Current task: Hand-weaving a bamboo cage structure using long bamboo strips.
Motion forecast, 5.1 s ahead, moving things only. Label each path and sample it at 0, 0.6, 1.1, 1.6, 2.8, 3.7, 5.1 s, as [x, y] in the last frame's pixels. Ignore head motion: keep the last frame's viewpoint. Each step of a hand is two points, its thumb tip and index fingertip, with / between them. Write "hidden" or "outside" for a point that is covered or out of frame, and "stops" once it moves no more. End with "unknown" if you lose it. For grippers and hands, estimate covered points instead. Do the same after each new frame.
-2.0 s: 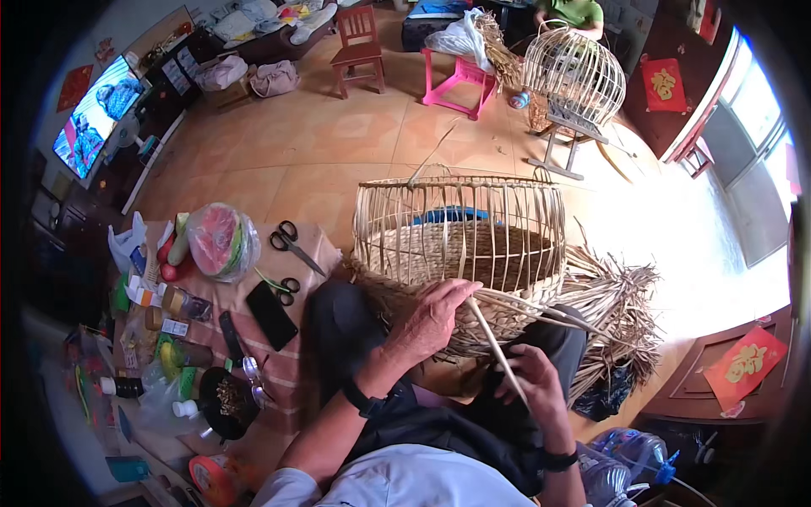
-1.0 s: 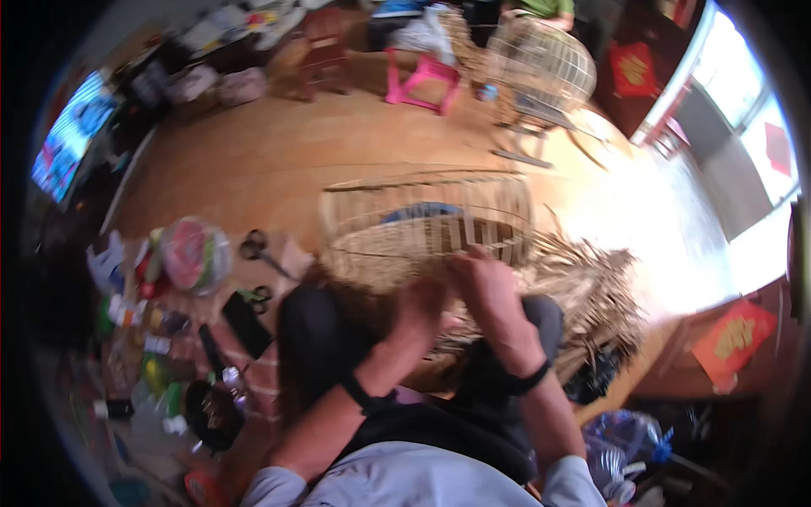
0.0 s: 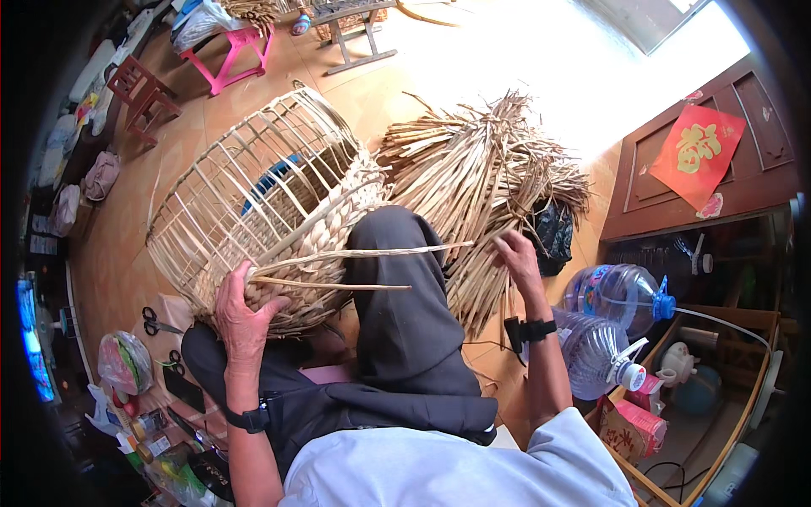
woven basket with cage frame: [266, 215] [275, 212] [279, 210] [282, 208] [280, 208] [285, 200] [207, 262]
small tied bundle of dried strips: [501, 247] [497, 250] [499, 275] [503, 272] [510, 229] [510, 229] hidden
long pale weaving strip: hidden hidden hidden hidden hidden [485, 317] [425, 223]
left hand: [282, 302]/[248, 263] [276, 304]/[240, 265] [265, 302]/[236, 262] [272, 304]/[238, 268] [253, 311]/[222, 276] [274, 311]/[240, 277] [373, 332]/[370, 297]
right hand: [495, 240]/[491, 240] [475, 314]/[478, 305] [482, 347]/[481, 338] [483, 303]/[490, 308] [434, 339]/[439, 333] [499, 283]/[500, 282] [547, 140]/[516, 100]

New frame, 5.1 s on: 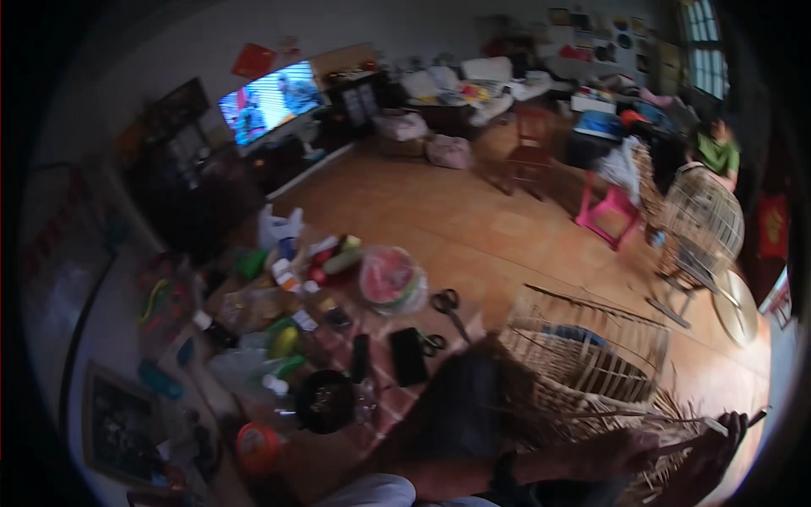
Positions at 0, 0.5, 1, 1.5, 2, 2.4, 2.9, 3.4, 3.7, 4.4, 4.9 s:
long pale weaving strip: [691, 442] [596, 428] [557, 455] [548, 450] [566, 459] [577, 459] [624, 420] hidden hidden hidden hidden
left hand: [643, 469]/[647, 456] [553, 439]/[565, 429] [551, 463]/[555, 459] [545, 452]/[550, 450] [551, 453]/[555, 446] [549, 446]/[556, 442] [580, 393]/[588, 387] [591, 401]/[607, 382] [588, 385]/[600, 365] [582, 396]/[588, 386] [583, 402]/[592, 380]
right hand: [732, 438]/[736, 419] [711, 432]/[711, 417] [700, 425]/[703, 399] [661, 458]/[666, 439] [621, 464]/[622, 458] [562, 453]/[566, 448] [624, 414]/[629, 410] [623, 406]/[622, 408] [611, 393]/[615, 394] [607, 405]/[611, 402] [630, 405]/[630, 404]

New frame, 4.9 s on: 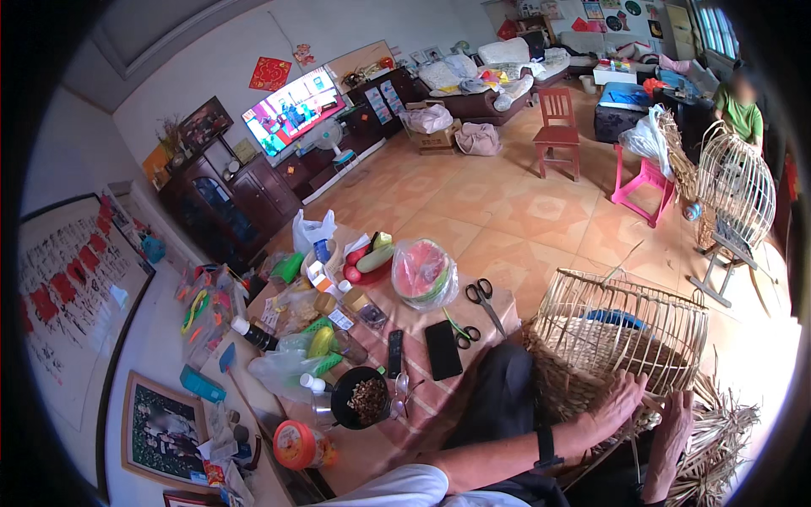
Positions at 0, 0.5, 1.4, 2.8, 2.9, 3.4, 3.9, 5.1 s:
long pale weaving strip: hidden hidden [658, 429] [684, 361] [696, 365] hidden hidden hidden
left hand: [625, 396]/[635, 372] [627, 385]/[633, 379] [621, 387]/[631, 383] [625, 399]/[641, 370] [620, 414]/[638, 375] [622, 401]/[627, 386] [619, 416]/[632, 394] [624, 417]/[640, 396]
right hand: [672, 400]/[672, 400] [664, 417]/[668, 413] [626, 413]/[634, 410] [670, 359]/[663, 364] [687, 360]/[678, 364] [654, 380]/[660, 384] [646, 392]/[650, 380] [668, 407]/[675, 400]

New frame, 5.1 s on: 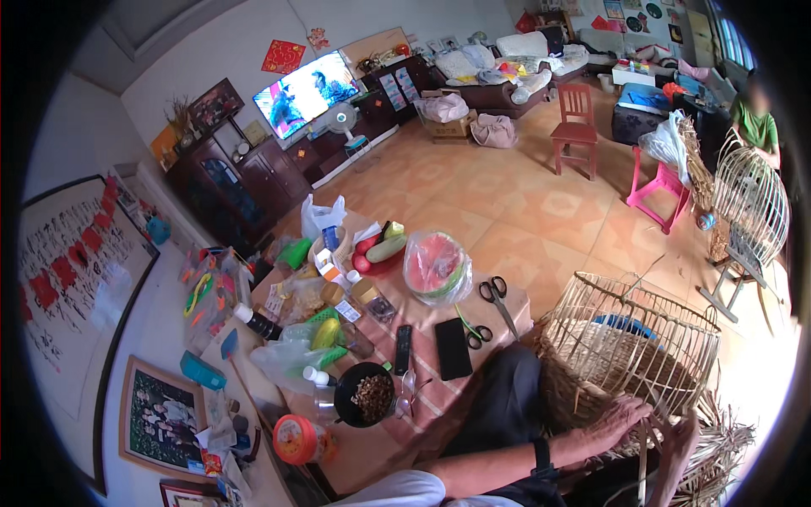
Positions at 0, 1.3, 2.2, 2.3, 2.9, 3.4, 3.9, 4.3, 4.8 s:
left hand: [630, 429]/[648, 409] [589, 394]/[609, 369] [612, 379]/[619, 371] [608, 375]/[617, 368] [612, 367]/[628, 354] [616, 376]/[618, 371] [621, 377]/[628, 368] [614, 391]/[620, 387] [612, 399]/[618, 395]
right hand: [672, 422]/[680, 415] [669, 399]/[659, 405] [645, 386]/[651, 387] [637, 381]/[644, 383] [630, 374]/[637, 372] [642, 392]/[653, 387] [652, 406]/[655, 405] [652, 429]/[657, 434] [631, 434]/[651, 419]

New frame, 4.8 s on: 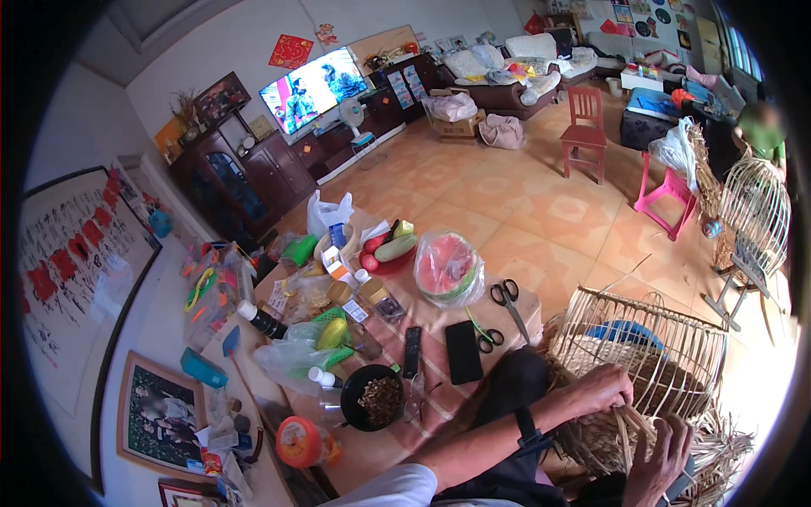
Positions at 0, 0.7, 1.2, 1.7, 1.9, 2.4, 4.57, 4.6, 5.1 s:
left hand: [619, 405]/[624, 401] [626, 410]/[632, 405] [605, 417]/[626, 402] [620, 411]/[622, 400] [618, 405]/[622, 395] [612, 413]/[629, 388] [621, 406]/[631, 391] [621, 405]/[631, 388] [627, 410]/[641, 401]
right hand: [638, 440]/[659, 425] [625, 447]/[620, 438] [630, 482]/[619, 486] [676, 460]/[670, 451] [627, 432]/[641, 424] [645, 371]/[647, 367] [650, 398]/[658, 399] [647, 400]/[655, 402] [658, 412]/[659, 419]

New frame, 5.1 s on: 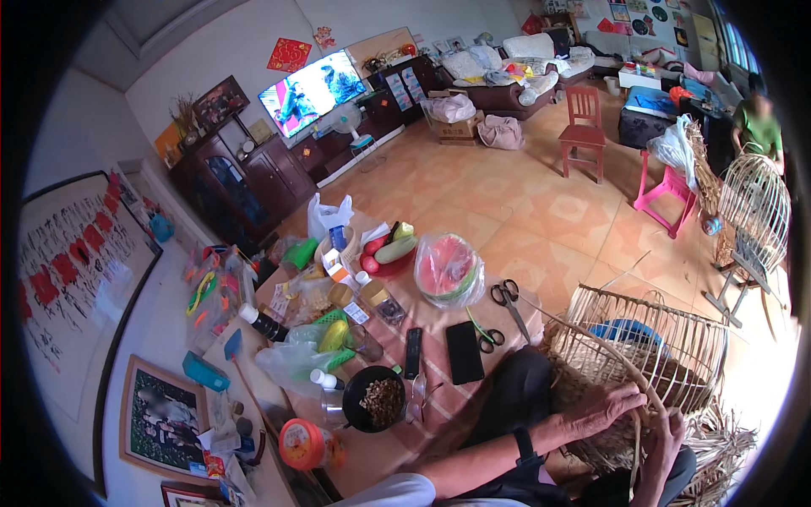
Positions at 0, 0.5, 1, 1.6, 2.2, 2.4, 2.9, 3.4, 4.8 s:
right hand: [660, 410]/[661, 416] [681, 425]/[671, 426] [691, 434]/[685, 431] [711, 476]/[714, 465] [653, 410]/[656, 402] [647, 423]/[649, 419] [625, 442]/[640, 435] [648, 428]/[639, 437] [646, 400]/[648, 394]

